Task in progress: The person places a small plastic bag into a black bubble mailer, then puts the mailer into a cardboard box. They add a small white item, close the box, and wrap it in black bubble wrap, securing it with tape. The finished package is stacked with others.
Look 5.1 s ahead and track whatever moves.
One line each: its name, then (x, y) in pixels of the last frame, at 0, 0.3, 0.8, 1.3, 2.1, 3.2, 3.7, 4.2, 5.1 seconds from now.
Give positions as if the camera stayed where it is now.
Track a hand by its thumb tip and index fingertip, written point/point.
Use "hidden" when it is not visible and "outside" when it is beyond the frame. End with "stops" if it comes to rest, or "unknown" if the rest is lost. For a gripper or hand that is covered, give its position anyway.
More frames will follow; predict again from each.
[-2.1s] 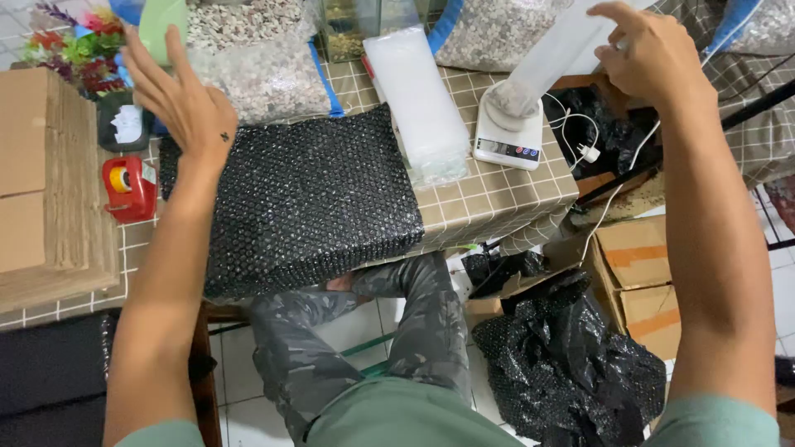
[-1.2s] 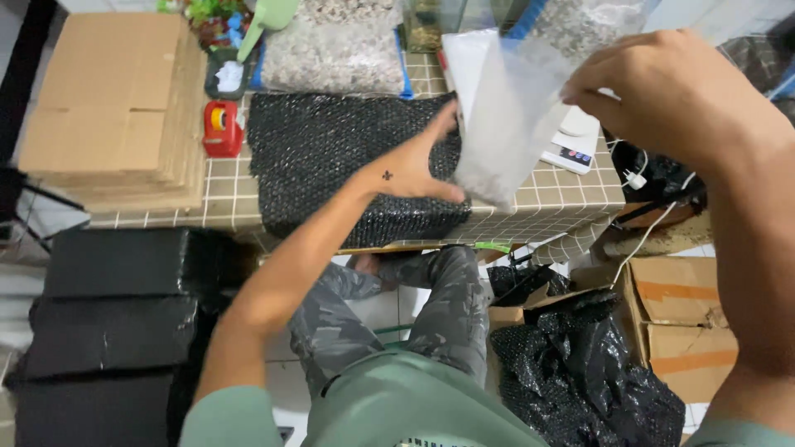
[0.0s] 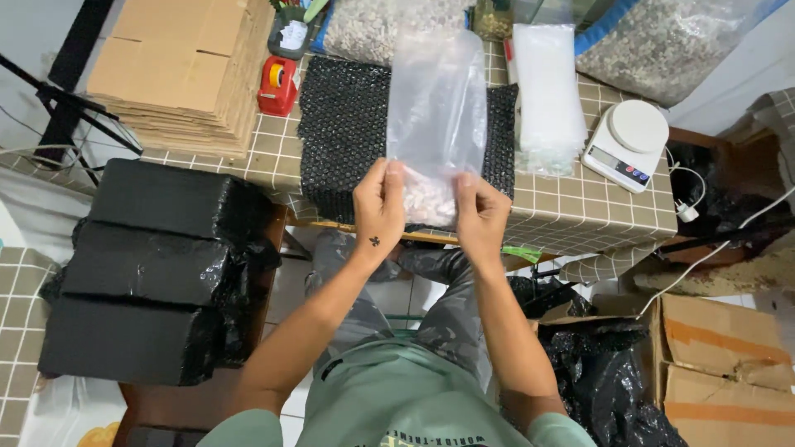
small clear bag of gravel: (434, 137) (437, 136) (450, 230) (433, 237) (446, 218) (436, 205) (445, 207) (436, 203) (489, 231)
left hand: (392, 165)/(402, 192) (388, 159)/(409, 168) (426, 196)/(422, 161) (412, 236)/(439, 177) (421, 204)/(419, 216) (402, 191)/(390, 153) (407, 160)/(413, 191) (442, 185)/(424, 141) (486, 253)/(476, 247)
right hand: (462, 168)/(456, 207) (455, 182)/(442, 176) (477, 192)/(474, 211) (440, 253)/(440, 165) (462, 208)/(443, 192) (442, 228)/(443, 190) (430, 224)/(440, 188) (434, 212)/(430, 214) (570, 325)/(571, 323)

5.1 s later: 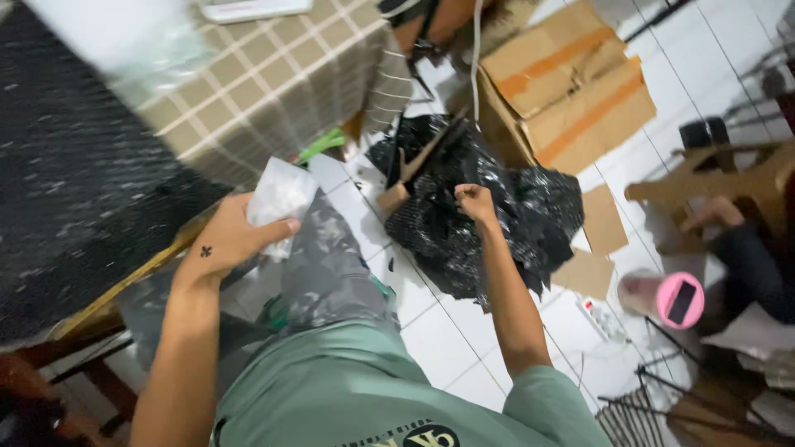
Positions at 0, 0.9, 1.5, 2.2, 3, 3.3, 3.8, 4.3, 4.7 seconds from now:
small clear bag of gravel: (281, 199) (345, 220) (340, 221) (311, 205) (322, 199) (330, 195) (296, 201) (31, 328) (63, 320)
black plastic bag: hidden hidden hidden hidden hidden (481, 176) (447, 147) (169, 278) (131, 321)
small black plastic scrap: hidden hidden hidden hidden hidden hidden (406, 177) (344, 220) (281, 264)
crumpled black bubble wrap: (484, 217) (481, 251) (491, 255) (507, 251) (493, 259) (486, 250) stops
left hand: (293, 224)/(283, 223) (352, 239)/(345, 238) (350, 240)/(338, 244) (319, 226)/(315, 221) (328, 220)/(320, 221) (341, 210)/(333, 214) (320, 229)/(306, 226) (97, 350)/(87, 320) (86, 369)/(110, 299)
right hand: (456, 193)/(457, 189) (460, 257)/(469, 259) (421, 202)/(419, 200) (437, 209)/(456, 177) (447, 196)/(446, 198) (522, 151)/(503, 158) (449, 108)/(442, 83) (175, 248)/(126, 204) (96, 285)/(56, 227)

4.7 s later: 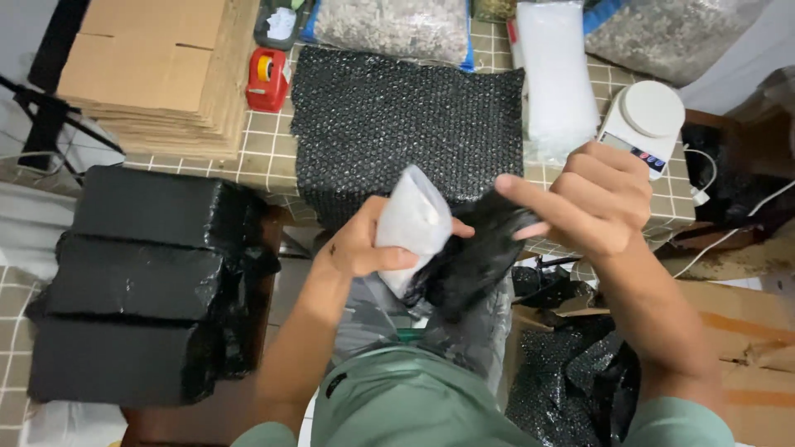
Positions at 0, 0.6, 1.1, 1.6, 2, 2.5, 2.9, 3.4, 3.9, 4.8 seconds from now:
small clear bag of gravel: (412, 226) (417, 159) (423, 169) (403, 204) hidden hidden hidden hidden hidden hidden
black plastic bag: (475, 255) (432, 130) (433, 187) (414, 175) (398, 180) (454, 113) (496, 125) (456, 138) (416, 127) (429, 172)
small black plastic scrap: (456, 282) (403, 285) stops
left hand: (404, 265)/(442, 231) (413, 184)/(411, 145) (418, 188)/(419, 153) (408, 208)/(391, 224) (392, 196)/(387, 192) (407, 170)/(398, 134) (401, 144)/(416, 158) (464, 188)/(425, 42) (381, 113)/(389, 108) (423, 165)/(430, 148)
right hand: (506, 222)/(503, 177) (494, 178)/(494, 178) (431, 141)/(457, 129) (459, 163)/(441, 169) (452, 222)/(404, 178) (490, 133)/(500, 44) (499, 84)/(565, 5) (454, 108)/(431, 68) (463, 192)/(447, 200) (461, 154)/(454, 146)

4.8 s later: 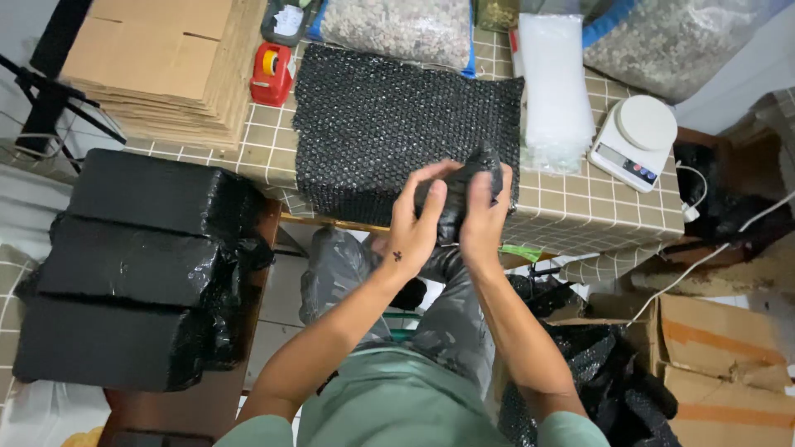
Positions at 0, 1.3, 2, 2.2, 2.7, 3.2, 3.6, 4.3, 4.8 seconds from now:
black plastic bag: (460, 196) outside outside outside stops
small cardboard box: (147, 35) outside outside outside (422, 62) (427, 87) (431, 76) (429, 45) (438, 17)
left hand: (446, 183)/(454, 166) (212, 56)/(188, 60) outside outside (357, 70)/(344, 24) (371, 86)/(371, 34) (397, 104)/(392, 71) (366, 56)/outside outside
right hand: (484, 175)/(478, 166) outside outside (489, 10)/outside (475, 103)/(511, 61) (496, 95)/(490, 77) (482, 65)/(477, 66) (522, 64)/(490, 23) outside

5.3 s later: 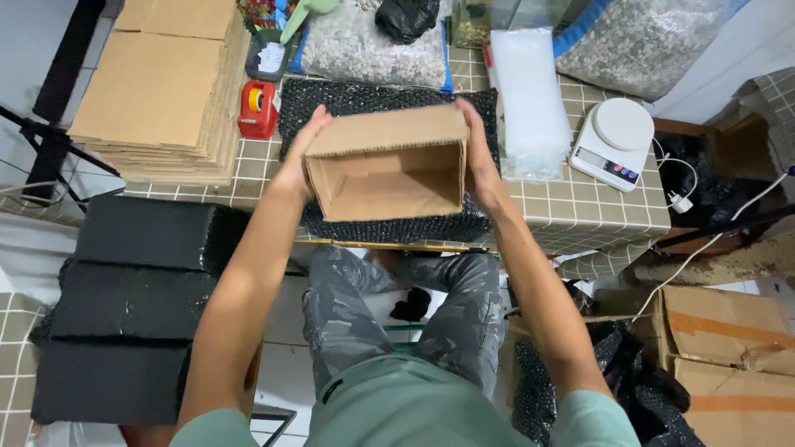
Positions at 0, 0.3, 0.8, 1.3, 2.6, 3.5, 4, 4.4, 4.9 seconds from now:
black plastic bag: (407, 16) (407, 16) (407, 16) (407, 16) (407, 16) (407, 12) (391, 88) (396, 106) (396, 106)
small cardboard box: (389, 164) (396, 166) (401, 128) (405, 79) (397, 107) (406, 107) (415, 109) (421, 102) (421, 102)
left hand: (321, 115)/(317, 112) (328, 110)/(344, 124) (334, 69)/(332, 89) (344, 66)/(357, 65) (342, 120)/(324, 63) (380, 118)/(338, 74) (384, 117)/(342, 71) (355, 53)/(337, 21) outside
right hand: (471, 148)/(458, 101) (485, 145)/(465, 106) (443, 137)/(474, 70) (470, 57)/(453, 63) (481, 101)/(455, 107) (430, 25)/(432, 6) (406, 104)/(418, 81) (402, 130)/(395, 110) (411, 143)/(400, 124)

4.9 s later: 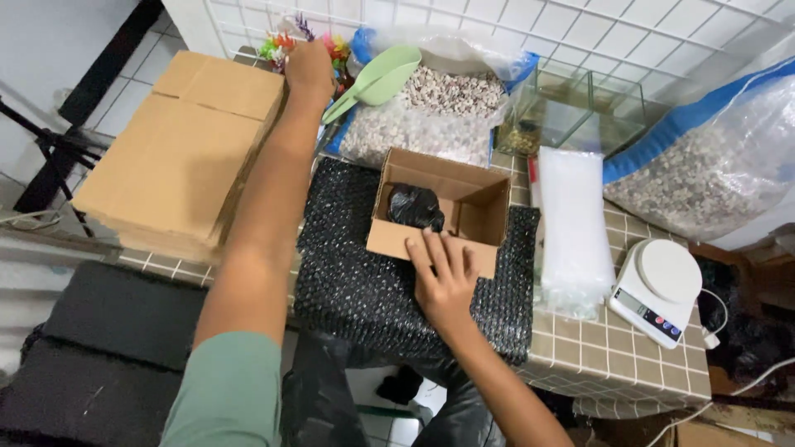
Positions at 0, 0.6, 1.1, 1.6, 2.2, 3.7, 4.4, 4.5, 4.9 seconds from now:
left hand: (316, 66)/(318, 60) (331, 24)/(326, 38) (426, 166)/(434, 150) (366, 199)/(380, 187) (305, 126)/(300, 120) (323, 143)/(327, 129) (310, 118)/(307, 117) (312, 140)/(309, 133) (396, 211)/(404, 178)
right hand: (420, 254)/(413, 237) (411, 262)/(410, 238) (413, 266)/(407, 248) (414, 265)/(420, 264) (421, 267)/(427, 259) (421, 264)/(426, 256) (424, 261)/(427, 255) (425, 259)/(428, 254) (468, 259)/(504, 231)

